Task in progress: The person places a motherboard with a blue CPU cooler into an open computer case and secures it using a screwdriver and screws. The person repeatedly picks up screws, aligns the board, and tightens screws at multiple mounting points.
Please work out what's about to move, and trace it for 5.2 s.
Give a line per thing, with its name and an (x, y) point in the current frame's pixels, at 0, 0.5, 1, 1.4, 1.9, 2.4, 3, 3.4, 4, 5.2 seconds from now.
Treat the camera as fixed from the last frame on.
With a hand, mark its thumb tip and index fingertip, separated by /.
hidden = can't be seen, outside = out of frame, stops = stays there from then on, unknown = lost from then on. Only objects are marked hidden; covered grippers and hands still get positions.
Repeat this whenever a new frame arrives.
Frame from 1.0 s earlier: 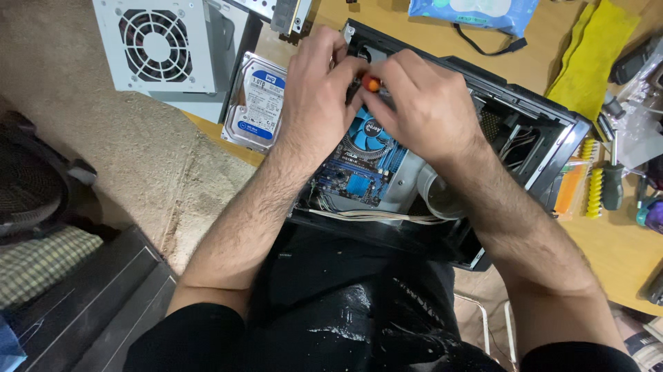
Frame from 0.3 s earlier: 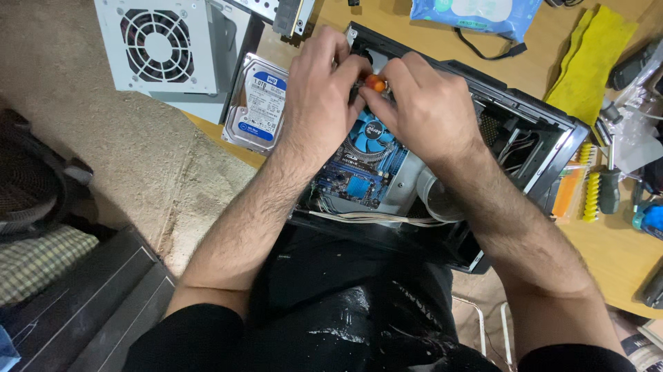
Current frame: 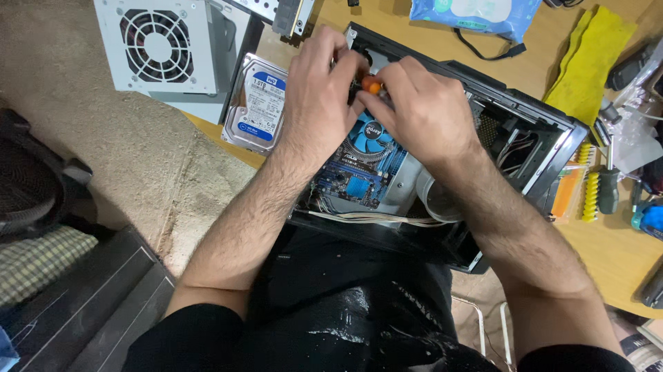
orange-handled screwdriver: (372, 85) (373, 87) (370, 87) (387, 101) (449, 261) (488, 263) (488, 205) (479, 194) (498, 226) (495, 270)
small metal screw: hidden hidden hidden hidden hidden hidden hidden hidden (482, 197) (463, 231)
left hand: (365, 91)/(360, 67) (371, 89)/(364, 71) (366, 94)/(362, 69) (367, 108)/(364, 67) (414, 248)/(426, 238) (437, 252)/(438, 246) (437, 215)/(441, 203) (437, 215)/(439, 205) (446, 218)/(446, 208) (457, 231)/(462, 226)
right hand: (364, 90)/(385, 84) (367, 86)/(381, 78) (360, 93)/(387, 86) (386, 112)/(394, 102) (469, 276)/(480, 269) (497, 273)/(511, 261) (480, 215)/(500, 215) (473, 205)/(490, 206) (494, 240)/(517, 239) (495, 287)/(520, 295)

